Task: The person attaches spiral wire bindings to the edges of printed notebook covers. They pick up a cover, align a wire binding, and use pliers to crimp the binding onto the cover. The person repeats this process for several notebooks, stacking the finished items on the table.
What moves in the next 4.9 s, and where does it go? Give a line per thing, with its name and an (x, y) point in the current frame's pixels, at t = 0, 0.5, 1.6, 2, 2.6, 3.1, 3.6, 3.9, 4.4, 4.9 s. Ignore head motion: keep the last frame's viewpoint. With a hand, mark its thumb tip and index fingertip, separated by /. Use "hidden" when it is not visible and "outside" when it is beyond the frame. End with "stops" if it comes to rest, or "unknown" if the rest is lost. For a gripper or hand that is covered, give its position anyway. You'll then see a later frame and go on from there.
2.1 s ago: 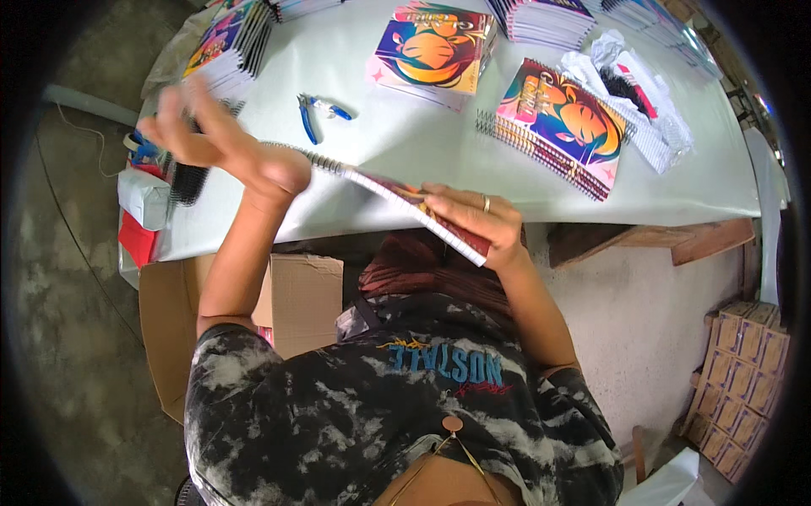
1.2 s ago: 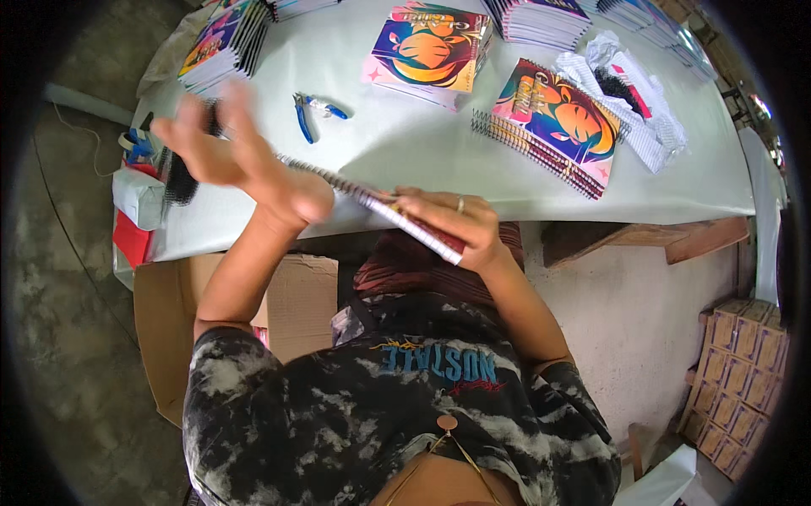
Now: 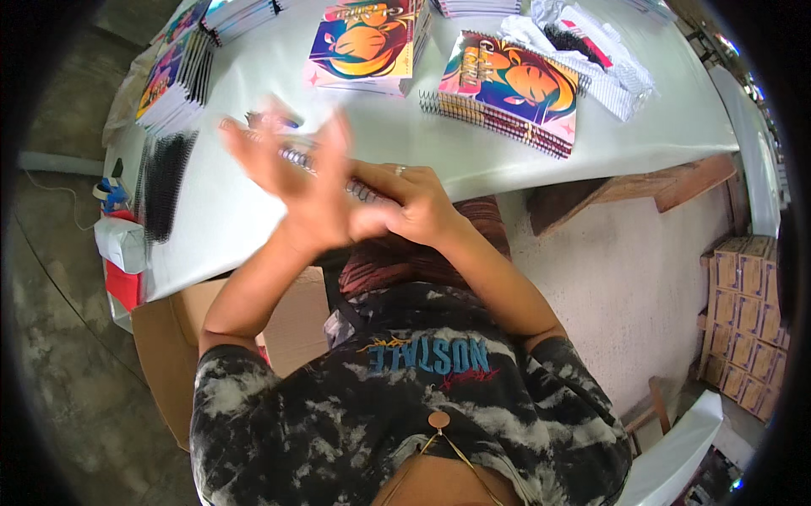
Glam Girl notebook: (345, 186) (369, 187) (507, 85) stops
Glam Girl notebook: (362, 40) (362, 40) (362, 40) (362, 40) (362, 40) (371, 182) (362, 163) (380, 144) (400, 135) (393, 143)
black spiral coil: (317, 168) (412, 128) (551, 143) (497, 120) stops
black spiral coil: hidden hidden hidden hidden hidden hidden hidden (153, 185) (252, 181) (259, 159)
left hand: (417, 257)/(374, 164) (297, 188)/(312, 150) (392, 60)/(383, 50) (477, 70)/(439, 32) (407, 95)/(406, 36) (299, 200)/(299, 185) (197, 197)/(185, 202) (160, 191)/(152, 193) (232, 149)/(250, 149) (275, 113)/(287, 137)
right hand: (363, 204)/(350, 166) (329, 242)/(332, 133) (608, 98)/(632, 81) (563, 135)/(580, 139) (565, 135)/(585, 128) (420, 183)/(418, 165) (397, 170)/(390, 147) (425, 145)/(420, 118) (440, 140)/(436, 109) (436, 147)/(428, 122)

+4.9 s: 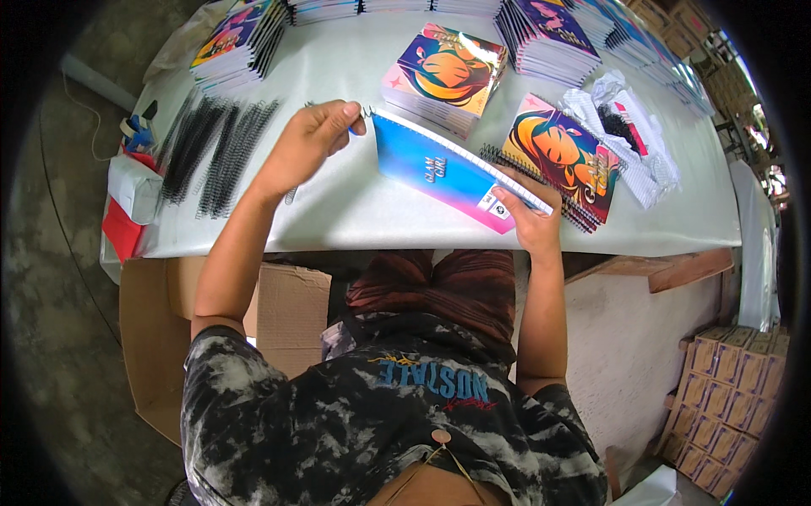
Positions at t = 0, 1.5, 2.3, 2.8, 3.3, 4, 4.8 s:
Glam Girl notebook: (450, 175) (451, 213) (434, 230) (432, 231) (447, 224) (435, 221) (414, 202)
black spiral coil: (323, 149) (339, 134) (323, 145) (315, 153) (333, 130) (368, 167) (358, 145)
left hand: (356, 110)/(356, 138) (395, 257)/(385, 186) (405, 239)/(363, 157) (396, 253)/(356, 173) (415, 270)/(404, 181) (420, 288)/(423, 208) (435, 257)/(408, 148)
right hand: (494, 192)/(494, 167) (469, 236)/(475, 210) (448, 243)/(452, 221) (446, 246)/(448, 223) (455, 238)/(460, 213) (456, 235)/(456, 210) (444, 234)/(441, 197)

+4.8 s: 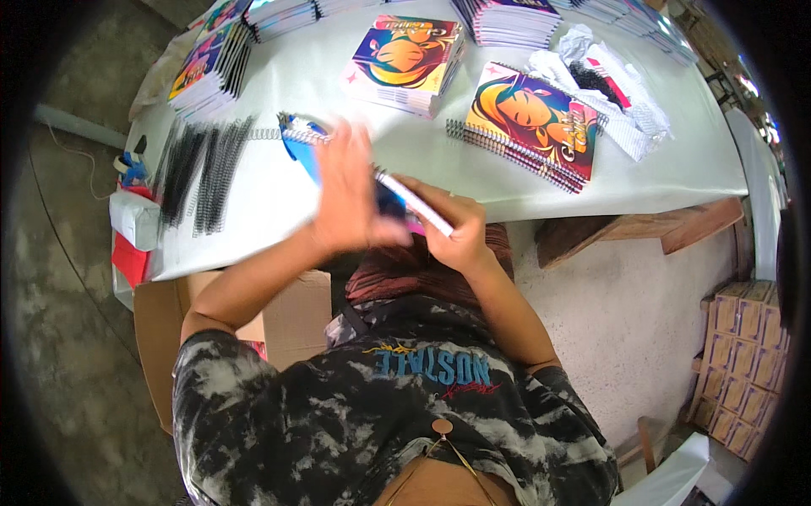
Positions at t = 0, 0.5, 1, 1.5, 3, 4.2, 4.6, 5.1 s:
Glam Girl notebook: (374, 187) (382, 202) (369, 175) (351, 177) (485, 208) (544, 115) (536, 113) (536, 113)
Glam Girl notebook: (403, 54) (403, 54) (403, 54) (403, 54) (403, 54) (403, 54) (380, 128) (379, 170)
black spiral coil: (317, 143) (319, 168) (347, 146) (335, 165) (495, 156) (558, 84) (547, 77) (547, 77)
left hand: (412, 238)/(365, 137) (360, 249)/(380, 168) (420, 306)/(430, 221) (432, 264)/(416, 156) (478, 154)/(487, 147) (481, 98)/(477, 78) (333, 161)/(335, 145) (313, 194)/(308, 168)
right hand: (415, 214)/(402, 178) (405, 216)/(387, 186) (412, 213)/(406, 172) (388, 216)/(381, 178) (494, 177)/(506, 170) (583, 156)/(592, 154) (489, 149)/(540, 115) (417, 181)/(404, 159)

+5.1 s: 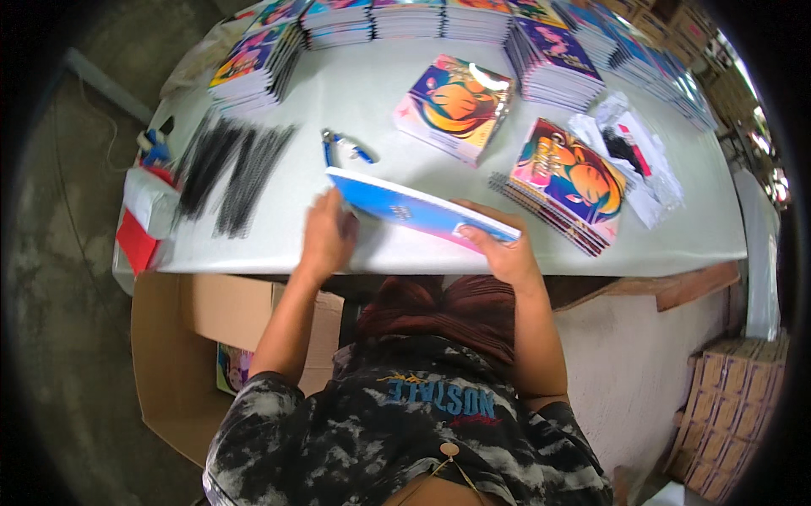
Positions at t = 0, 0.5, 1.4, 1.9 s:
Glam Girl notebook: (424, 213) (429, 207) (468, 204) (465, 207)
black spiral coil: hidden (225, 173) (342, 184) (338, 176)
left hand: (346, 219)/(345, 193) (219, 185)/(207, 180) (372, 152)/(371, 177) (372, 146)/(369, 173)
right hand: (461, 230)/(453, 206) (475, 221)/(469, 196) (510, 227)/(510, 202) (508, 229)/(505, 204)

